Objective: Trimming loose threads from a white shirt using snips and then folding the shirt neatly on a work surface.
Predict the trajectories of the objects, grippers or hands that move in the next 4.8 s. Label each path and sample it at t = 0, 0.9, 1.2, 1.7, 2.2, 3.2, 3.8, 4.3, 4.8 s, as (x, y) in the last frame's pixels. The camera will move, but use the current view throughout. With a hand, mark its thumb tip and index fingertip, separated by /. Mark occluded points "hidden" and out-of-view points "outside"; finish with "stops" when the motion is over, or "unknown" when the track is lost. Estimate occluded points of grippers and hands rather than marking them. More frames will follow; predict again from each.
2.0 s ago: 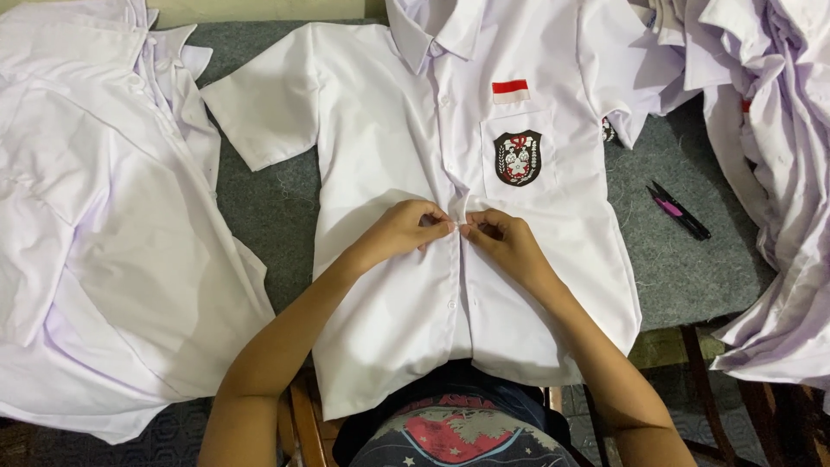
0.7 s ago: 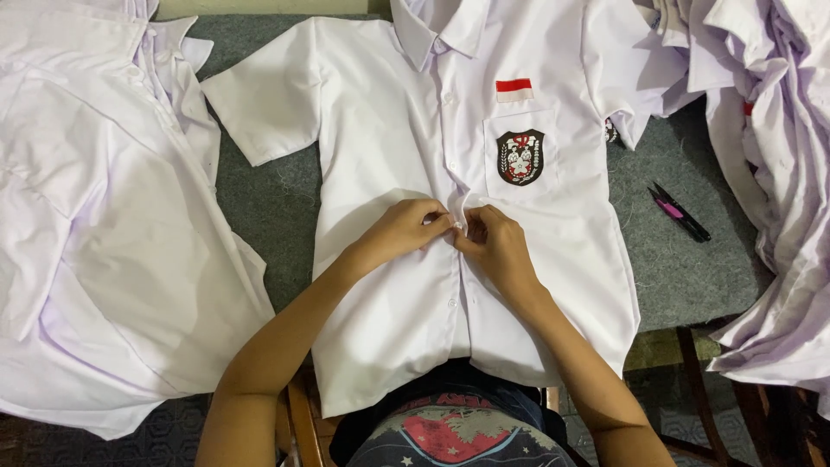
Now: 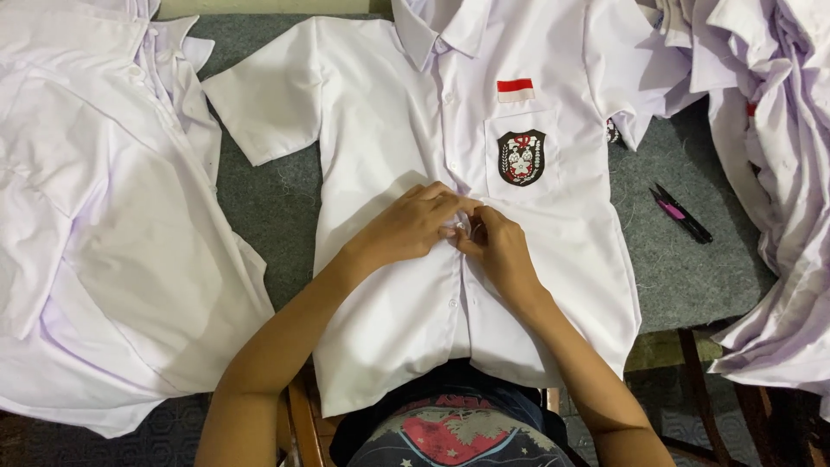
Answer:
left hand: (452, 228)/(467, 210) (460, 214)/(453, 213) (465, 209)/(455, 213) (456, 206)/(449, 215) (461, 209)/(457, 214) (459, 208)/(456, 210) (459, 212)/(445, 236) (448, 222)/(436, 234) (458, 218)/(442, 228)
right hand: (459, 237)/(470, 225) (460, 229)/(468, 223) (465, 226)/(475, 223) (465, 227)/(477, 235) (461, 226)/(473, 229) (469, 225)/(469, 229) (468, 226)/(467, 225) (468, 224)/(468, 233) (468, 212)/(467, 227)

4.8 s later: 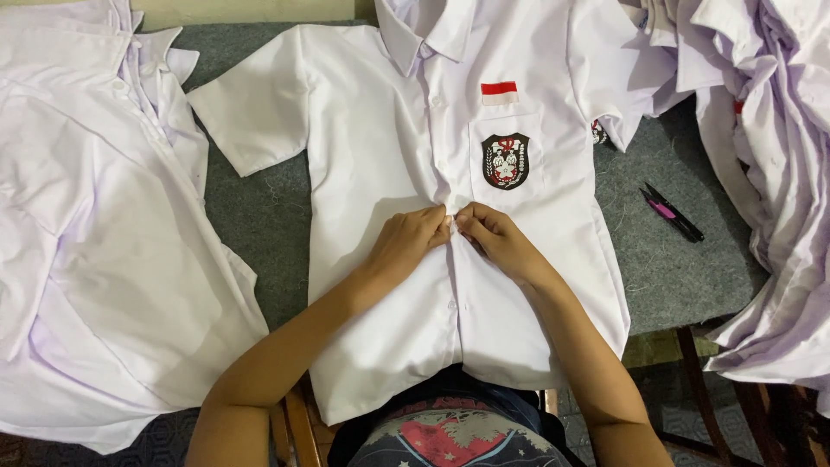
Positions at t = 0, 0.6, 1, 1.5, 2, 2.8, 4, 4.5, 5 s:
left hand: (447, 223)/(432, 234) (445, 223)/(433, 233) (447, 225)/(441, 231) (441, 223)/(430, 236) (350, 152)/(336, 148) (298, 107)/(301, 113) (467, 348)/(483, 348) (474, 372)/(474, 368) (475, 366)/(474, 360)
right hand: (457, 217)/(456, 232) (461, 220)/(458, 235) (462, 218)/(461, 234) (453, 225)/(451, 237) (511, 203)/(510, 202) (590, 103)/(599, 86) (414, 66)/(457, 61) (447, 38)/(446, 42) (425, 52)/(432, 47)

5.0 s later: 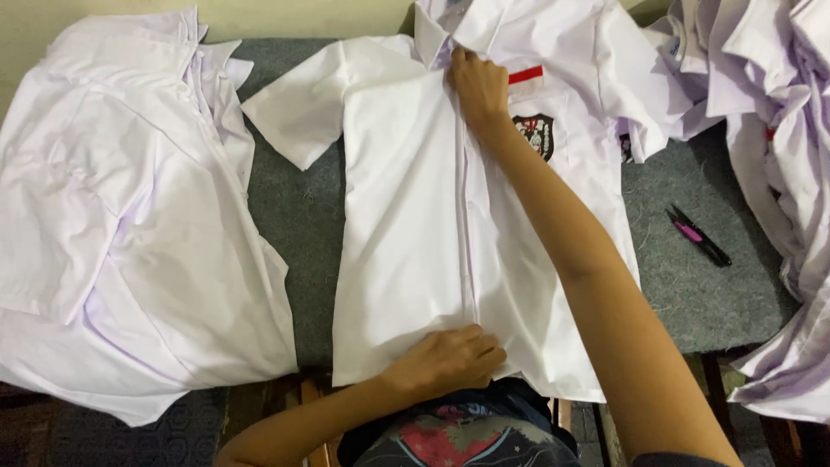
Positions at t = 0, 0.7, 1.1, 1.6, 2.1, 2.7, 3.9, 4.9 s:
white short-sleeved shirt with crest and flag patch: (473, 196) (474, 192) (473, 191) (473, 186) (474, 188) (483, 163) stops
left hand: (487, 368)/(487, 361) (446, 360)/(499, 336) (457, 369)/(464, 379) (465, 386)/(506, 356) (347, 174)/(337, 172) (342, 102)/(335, 80) (464, 355)/(477, 300) (465, 250)/(461, 245)
right hand: (458, 66)/(464, 61) (453, 59)/(460, 54) (464, 59)/(465, 57) (452, 60)/(465, 62) (610, 152)/(631, 164) (621, 109)/(623, 117) (484, 249)/(494, 249) (480, 252)/(491, 250)

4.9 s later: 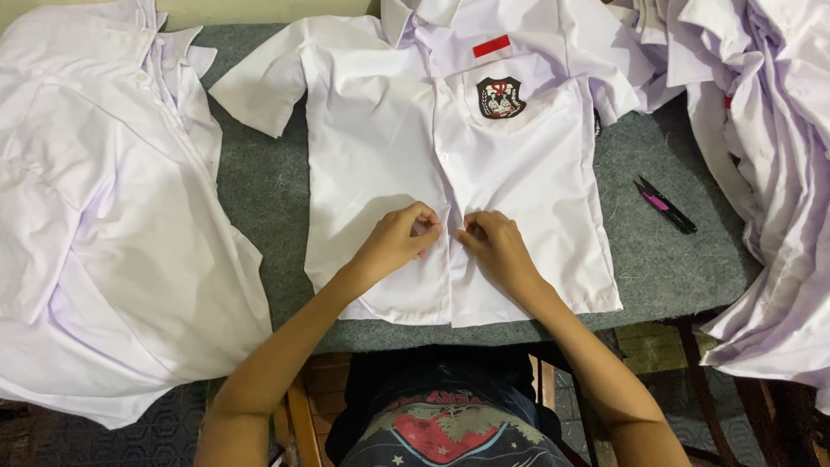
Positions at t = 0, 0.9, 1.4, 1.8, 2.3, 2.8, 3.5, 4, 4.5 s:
left hand: (440, 232)/(437, 228) (437, 228)/(437, 228) (442, 229)/(440, 229) (442, 228)/(440, 229) (445, 225)/(440, 227) (443, 225)/(435, 230) (459, 218)/(447, 211) (455, 205)/(444, 211) (452, 206)/(441, 218)

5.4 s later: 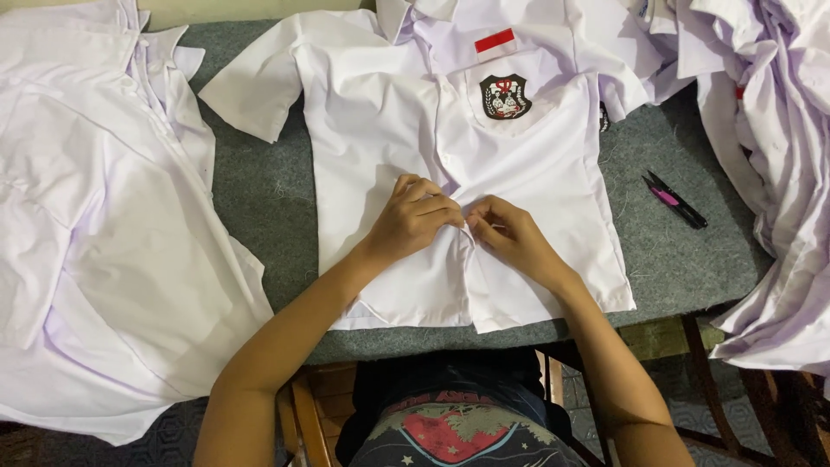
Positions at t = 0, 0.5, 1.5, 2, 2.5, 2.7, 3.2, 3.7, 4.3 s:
left hand: (464, 217)/(459, 221) (460, 214)/(452, 217) (456, 225)/(436, 239) (455, 229)/(435, 242) (471, 241)/(448, 240) (460, 238)/(447, 236) (449, 229)/(441, 237) (448, 228)/(439, 236) (456, 214)/(444, 227)
right hand: (469, 223)/(469, 225) (464, 223)/(478, 232) (462, 231)/(463, 238) (463, 235)/(468, 242) (462, 226)/(465, 232) stops

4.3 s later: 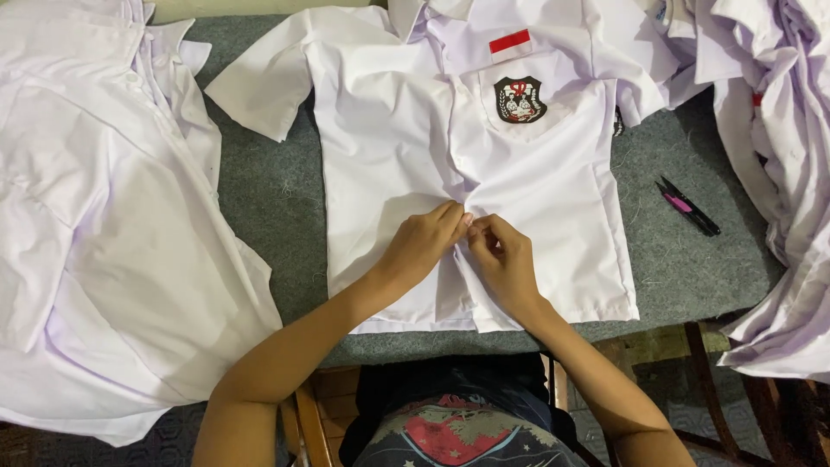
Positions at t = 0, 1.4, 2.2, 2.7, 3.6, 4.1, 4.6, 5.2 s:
white short-sleeved shirt with crest and flag patch: (466, 150) (465, 150) (468, 150) (467, 149) (467, 150) (469, 156) (473, 161) (477, 190)
left hand: (468, 219)/(455, 232) (464, 218)/(457, 227) (465, 218)/(452, 233) (465, 217)/(454, 228) (462, 213)/(451, 228) (457, 248)/(448, 249) (380, 326)/(389, 319) (416, 394)/(418, 362)
right hand: (472, 231)/(470, 238) (473, 226)/(472, 233) (467, 231)/(468, 233) (471, 234)/(474, 244) (474, 226)/(464, 232) (492, 239)/(494, 237) (585, 261)/(611, 254) (582, 287)/(593, 265)

